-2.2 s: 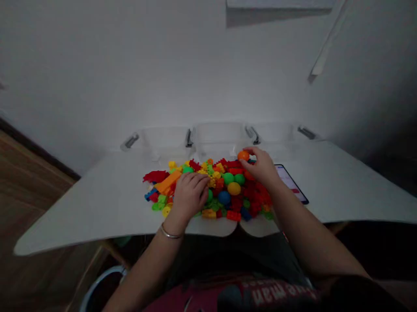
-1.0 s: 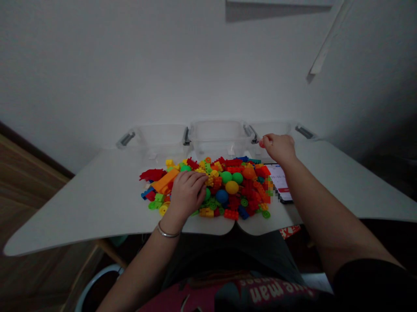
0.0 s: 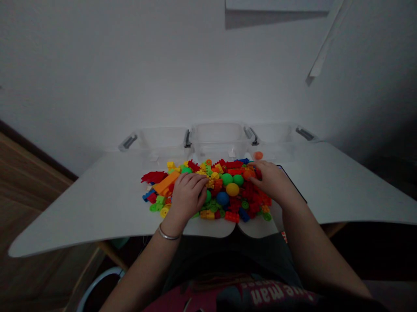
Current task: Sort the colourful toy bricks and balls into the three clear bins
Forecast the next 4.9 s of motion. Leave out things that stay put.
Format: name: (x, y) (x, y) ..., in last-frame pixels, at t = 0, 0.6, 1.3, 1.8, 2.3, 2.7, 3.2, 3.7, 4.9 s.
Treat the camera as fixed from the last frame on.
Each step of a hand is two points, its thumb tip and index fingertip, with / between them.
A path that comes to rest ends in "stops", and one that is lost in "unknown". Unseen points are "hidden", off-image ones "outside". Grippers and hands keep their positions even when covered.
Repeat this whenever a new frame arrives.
orange ball: (249, 175) (250, 172) (270, 138) (282, 148) stops
yellow ball: (233, 189) (233, 189) (233, 189) (233, 189) (233, 189) (233, 189) (233, 188) (244, 172) (256, 156)
right hand: (249, 176)/(246, 167) (249, 176)/(246, 166) (269, 138)/(271, 131) (268, 142)/(266, 144) (273, 136)/(270, 131) (242, 169)/(237, 162) (231, 194)/(227, 183) (244, 178)/(239, 165) (270, 141)/(267, 138)

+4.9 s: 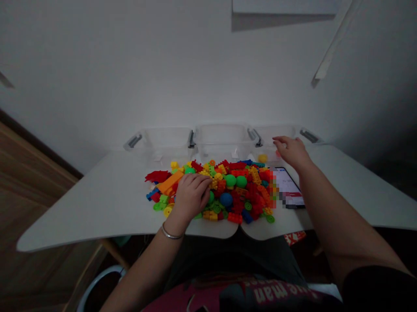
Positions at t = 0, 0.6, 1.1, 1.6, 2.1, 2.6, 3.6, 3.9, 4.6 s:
green ball: (241, 181) (241, 181) (243, 179) (280, 143) (281, 139) (282, 157) stops
green ball: (230, 180) (230, 180) (230, 180) (230, 180) (230, 180) (230, 180) (230, 179) (232, 176) (282, 139)
right hand: (275, 143)/(272, 140) (245, 178)/(240, 166) (243, 184)/(240, 174) (276, 150)/(277, 137) (277, 141)/(281, 135) (276, 143)/(274, 143) (232, 185)/(225, 174) (233, 181)/(227, 169) (280, 143)/(279, 135)

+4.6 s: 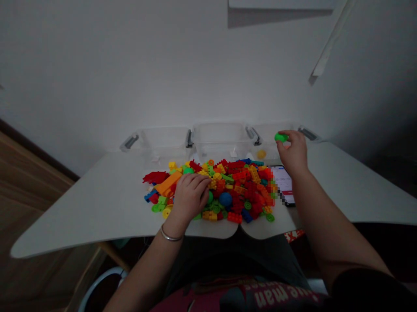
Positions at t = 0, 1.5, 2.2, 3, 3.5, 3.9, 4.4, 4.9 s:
green ball: (281, 138) (281, 158) stops
blue ball: (225, 199) (226, 199) (228, 194) (278, 143) (281, 136) (272, 157) stops
right hand: (279, 141)/(278, 133) (224, 205)/(224, 192) (227, 200)/(225, 190) (274, 148)/(281, 136) (279, 139)/(280, 131) (274, 141)/(268, 141) (274, 138)/(271, 133) (221, 188)/(216, 180)

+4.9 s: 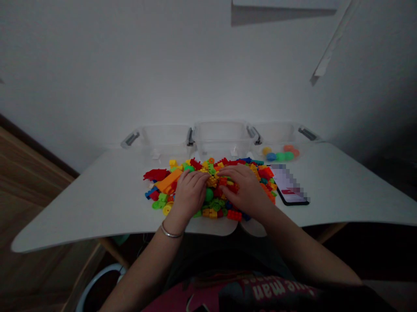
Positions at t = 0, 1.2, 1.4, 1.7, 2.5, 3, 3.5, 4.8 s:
green ball: (208, 194) (207, 194) (207, 194) (210, 190) (278, 132) (269, 154) stops
round red toy with yellow markings: hidden (197, 184) (197, 183) (196, 183) (195, 184) (196, 182) (206, 177) (283, 127)
left hand: (204, 184)/(211, 178) (196, 191)/(194, 173) (196, 192)/(195, 173) (196, 191)/(192, 171) (198, 190)/(193, 172) (202, 188)/(186, 165) (207, 179)/(202, 167) (213, 200)/(211, 181)
right hand: (222, 185)/(218, 177) (207, 199)/(207, 189) (208, 199)/(206, 188) (211, 197)/(208, 187) (276, 136)/(278, 129) (274, 139)/(275, 136) (231, 174)/(229, 154) (278, 130)/(288, 117)

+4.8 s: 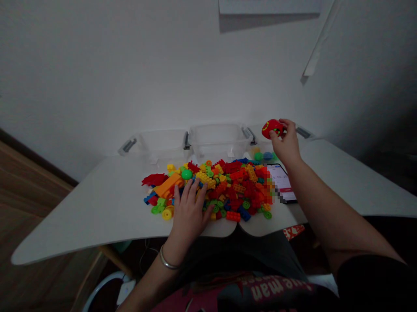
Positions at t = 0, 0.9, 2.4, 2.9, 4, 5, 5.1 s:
round red toy with yellow markings: (274, 129) (266, 148) stops
long orange toy brick: hidden hidden (264, 190) (264, 187) (260, 179) (221, 186) (215, 179)
left hand: (209, 203)/(207, 184) (208, 201)/(207, 184) (209, 202)/(208, 185) (209, 203)/(207, 184) (208, 198)/(204, 180) (220, 192)/(219, 183) (214, 187)/(212, 177)
right hand: (270, 132)/(278, 119) (268, 138)/(265, 136) (265, 197)/(261, 188) (264, 193)/(263, 185) (266, 178)/(269, 177) (238, 201)/(233, 192) (239, 203)/(233, 197)

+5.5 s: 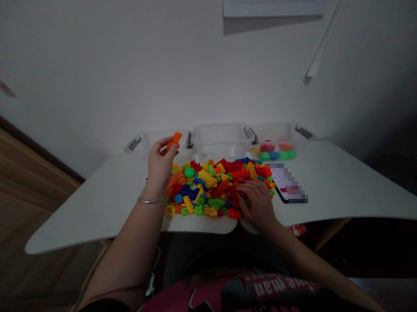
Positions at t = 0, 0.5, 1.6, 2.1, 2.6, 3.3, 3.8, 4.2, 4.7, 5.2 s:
long orange toy brick: (174, 141) (170, 141) hidden (179, 155) stops
round green toy with a knob: (189, 172) (189, 172) (189, 172) hidden hidden (231, 193) (240, 192) (241, 189) (263, 164) (270, 136)
left hand: (177, 145)/(173, 139) (173, 145)/(168, 129) (183, 158)/(186, 151) (193, 176)/(191, 168) (189, 173)/(191, 166) (234, 198)/(232, 181) (228, 198)/(227, 180) (213, 198)/(210, 182) stops
right hand: (240, 196)/(236, 191) (243, 194)/(238, 190) (243, 194)/(238, 190) (243, 194)/(238, 190) (243, 195)/(238, 190) (237, 199)/(237, 187) (238, 198)/(235, 188) (241, 195)/(238, 184) (259, 172)/(263, 160) (267, 139)/(268, 130)

